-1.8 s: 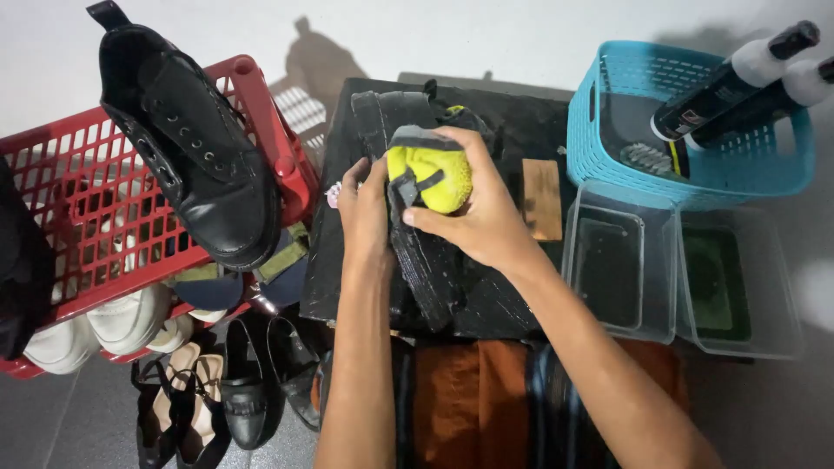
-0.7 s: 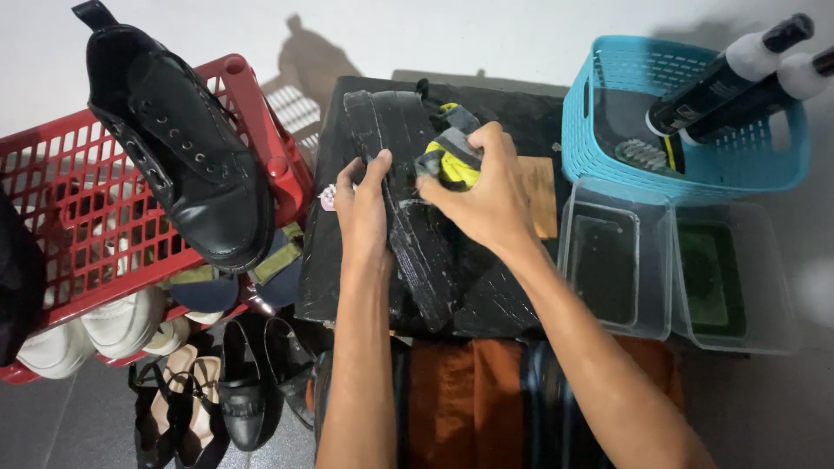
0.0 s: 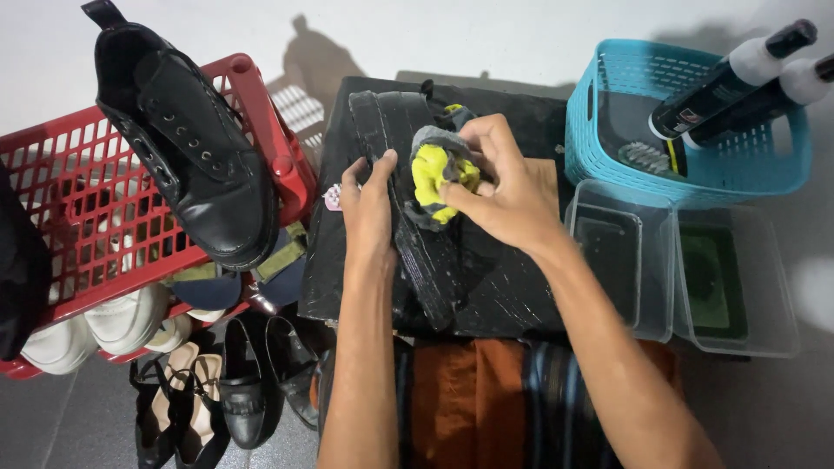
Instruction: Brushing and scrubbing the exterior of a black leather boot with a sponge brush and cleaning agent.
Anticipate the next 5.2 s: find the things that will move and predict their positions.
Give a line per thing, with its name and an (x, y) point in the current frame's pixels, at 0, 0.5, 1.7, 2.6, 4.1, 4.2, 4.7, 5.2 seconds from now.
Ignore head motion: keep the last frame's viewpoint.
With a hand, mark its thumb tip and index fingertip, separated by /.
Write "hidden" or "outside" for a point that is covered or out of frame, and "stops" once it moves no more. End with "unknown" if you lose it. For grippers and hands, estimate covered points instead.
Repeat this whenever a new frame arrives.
yellow and gray cloth: (440, 176) (453, 155) (463, 175) (445, 199) (420, 175) (420, 177) (460, 157) (459, 188)
right hand: (446, 192)/(461, 143) (451, 160)/(474, 142) (449, 192)/(471, 138) (433, 213)/(421, 176) (426, 183)/(428, 152) (428, 190)/(427, 155) (460, 171)/(474, 135) (452, 219)/(441, 150)

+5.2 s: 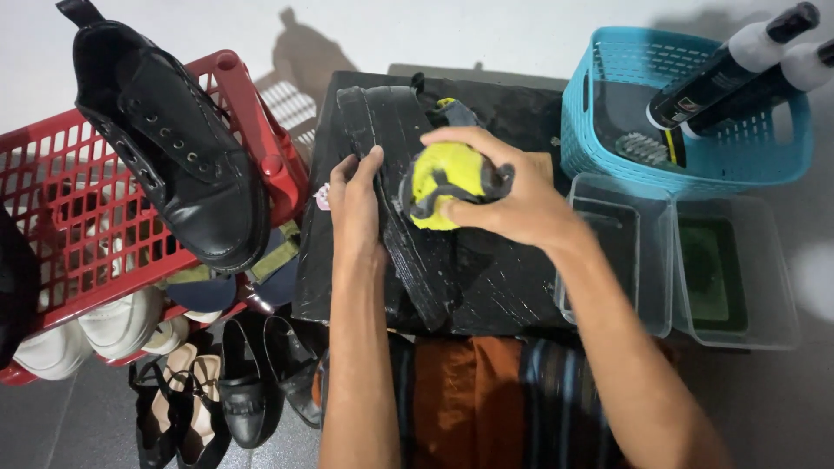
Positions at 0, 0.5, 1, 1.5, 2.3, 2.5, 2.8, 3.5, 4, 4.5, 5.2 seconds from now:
yellow and gray cloth: (451, 184) (424, 155) (421, 161) (422, 150) (456, 119) (440, 141) (471, 127) (447, 144) (429, 119) (450, 106) (512, 156)
left hand: (381, 146)/(355, 157) (379, 145)/(352, 156) (346, 133)/(350, 147) (351, 142)/(363, 155) (375, 138)/(353, 154) (373, 136)/(352, 154) (380, 132)/(351, 152) (377, 134)/(347, 156) (374, 142)/(355, 153) (365, 146)/(346, 152) (399, 144)/(352, 151)
right hand: (444, 216)/(431, 145) (408, 168)/(430, 115) (403, 178)/(430, 128) (397, 164)/(429, 120) (451, 116)/(477, 112) (425, 142)/(465, 123) (457, 127)/(499, 112) (436, 162)/(447, 101) (384, 158)/(411, 88) (437, 134)/(438, 79) (510, 162)/(516, 108)

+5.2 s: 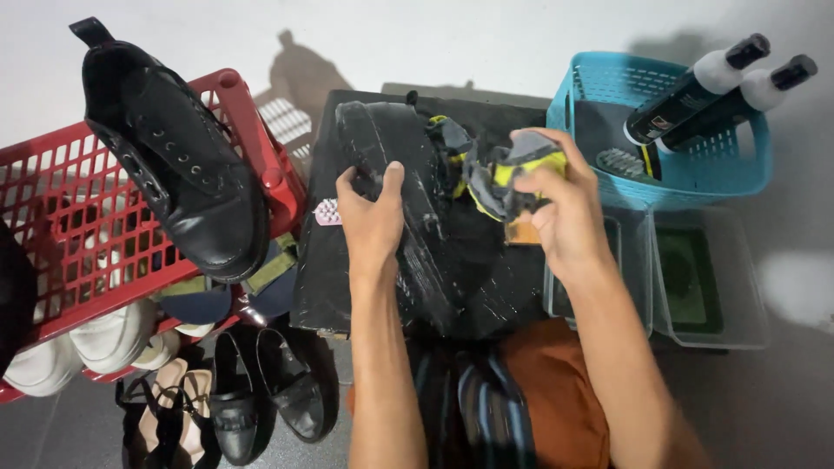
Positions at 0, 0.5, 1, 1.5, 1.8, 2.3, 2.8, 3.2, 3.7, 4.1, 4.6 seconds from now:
black leather lace-up boot: (409, 211) (408, 196) (412, 197) (412, 180) (416, 179) (418, 186) (415, 184) (416, 168) (426, 169) (437, 186) (424, 170)
yellow and gray cloth: (513, 173) (476, 154) (463, 136) (491, 154) (469, 194) (466, 199) (469, 198) (518, 172) (554, 163) (541, 161) (536, 170)
left hand: (406, 162)/(359, 168) (373, 153)/(343, 159) (375, 154)/(382, 154) (370, 150)/(383, 150) (375, 149)/(391, 144) (382, 151)/(397, 149) (381, 151)/(394, 143) (356, 156)/(377, 145) (393, 149)/(406, 152) (408, 161)/(383, 170) (423, 199)/(381, 145)
right hand: (512, 179)/(516, 130) (462, 178)/(466, 113) (440, 154)/(463, 97) (482, 156)/(501, 112) (457, 203)/(478, 151) (449, 205)/(477, 151) (453, 201)/(481, 149) (517, 177)/(542, 128) (569, 154)/(576, 124) (593, 137)/(541, 131) (589, 144)/(547, 142)

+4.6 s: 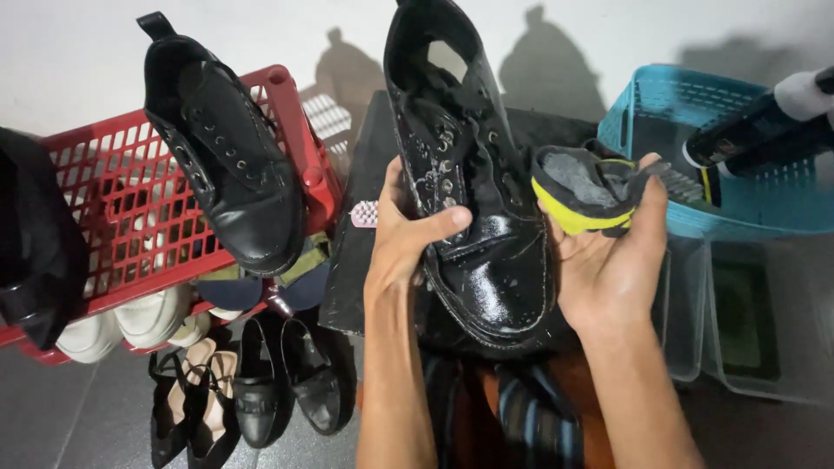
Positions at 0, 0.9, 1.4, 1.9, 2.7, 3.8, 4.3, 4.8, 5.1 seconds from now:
black leather lace-up boot: (467, 180) (474, 187) (463, 189) (446, 195) (458, 214) (450, 207) (429, 199) (421, 202) (417, 204)
yellow and gray cloth: (588, 189) (584, 198) (573, 194) (523, 162) (547, 179) (528, 147) (532, 141) (490, 146) (490, 156)
left hand: (465, 212)/(423, 150) (482, 222)/(404, 112) (449, 192)/(427, 142) (426, 189)/(415, 156) (429, 222)/(428, 178) (418, 213)/(430, 175) (394, 205)/(413, 172) (385, 211)/(406, 199) (383, 210)/(405, 176)
right hand: (652, 166)/(603, 160) (632, 176)/(595, 177) (622, 175)/(597, 171) (552, 167)/(550, 132) (532, 179)/(556, 164) (572, 118)/(539, 105) (532, 147)/(551, 98) (493, 159)/(511, 105) (447, 181)/(496, 114)

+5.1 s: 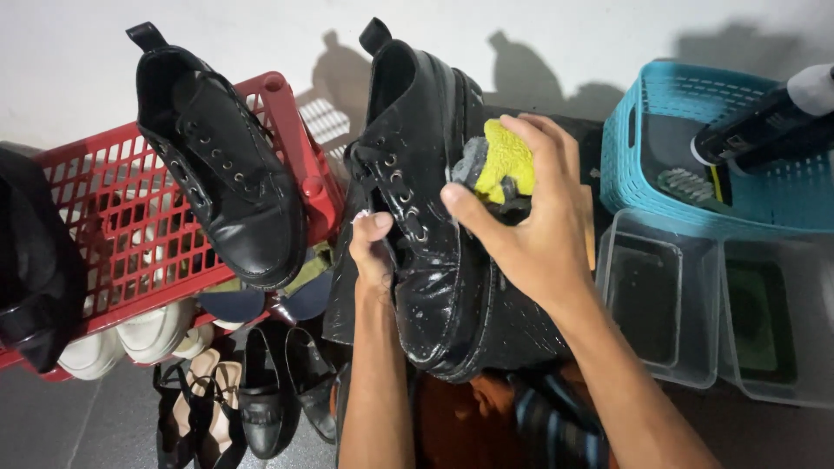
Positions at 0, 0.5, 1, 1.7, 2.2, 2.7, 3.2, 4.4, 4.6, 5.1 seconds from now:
black leather lace-up boot: (422, 212) (436, 215) (416, 209) (445, 213) (445, 210) (460, 209) (447, 208) (462, 206) (446, 208) (451, 211)
yellow and gray cloth: (498, 165) (500, 158) (489, 217) (506, 174) (501, 164) (538, 162) (523, 199) (569, 239) (554, 250) (569, 162)
left hand: (388, 220)/(409, 185) (393, 226)/(424, 219) (379, 218)/(397, 193) (411, 222)/(433, 187) (410, 219)/(432, 186) (424, 222)/(440, 181) (412, 220)/(426, 191) (429, 215)/(443, 165) (415, 217)/(429, 171) (420, 220)/(426, 172)
right hand: (453, 193)/(503, 122) (511, 159)/(508, 112) (465, 255)/(466, 190) (494, 166)/(505, 128) (460, 196)/(509, 124) (509, 182)/(571, 146) (509, 217)/(528, 185) (557, 265)/(581, 215) (545, 280)/(557, 225) (581, 155)/(602, 106)

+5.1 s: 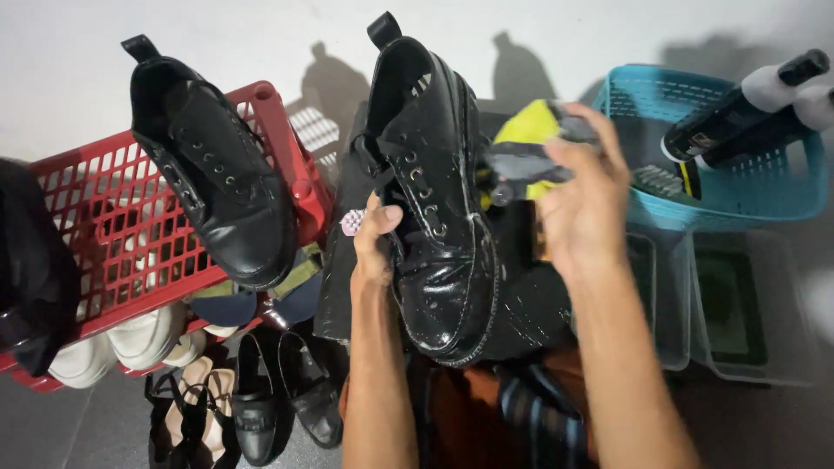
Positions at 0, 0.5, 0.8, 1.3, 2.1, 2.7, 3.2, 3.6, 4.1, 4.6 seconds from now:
black leather lace-up boot: (431, 203) (445, 198) (441, 194) (438, 196) (449, 200) (417, 196) (403, 192) (424, 204) (407, 198) (413, 199)
yellow and gray cloth: (534, 150) (537, 216) (535, 205) (525, 159) (552, 149) (558, 182) (523, 229) (537, 146) (507, 229) (552, 154)
left hand: (402, 212)/(407, 168) (418, 220)/(425, 167) (418, 206)/(421, 156) (400, 212)/(410, 170) (421, 213)/(408, 162) (379, 204)/(399, 160) (353, 196)/(379, 163) (374, 195)/(409, 168) (359, 184)/(393, 139) (358, 187)/(377, 158)
right hand: (544, 143)/(562, 98) (539, 221)/(501, 164) (539, 186)/(531, 139) (516, 159)/(555, 122) (561, 135)/(586, 106) (562, 178)/(568, 128) (522, 224)/(495, 179) (531, 142)/(569, 117) (490, 246)/(488, 203) (580, 133)/(563, 131)

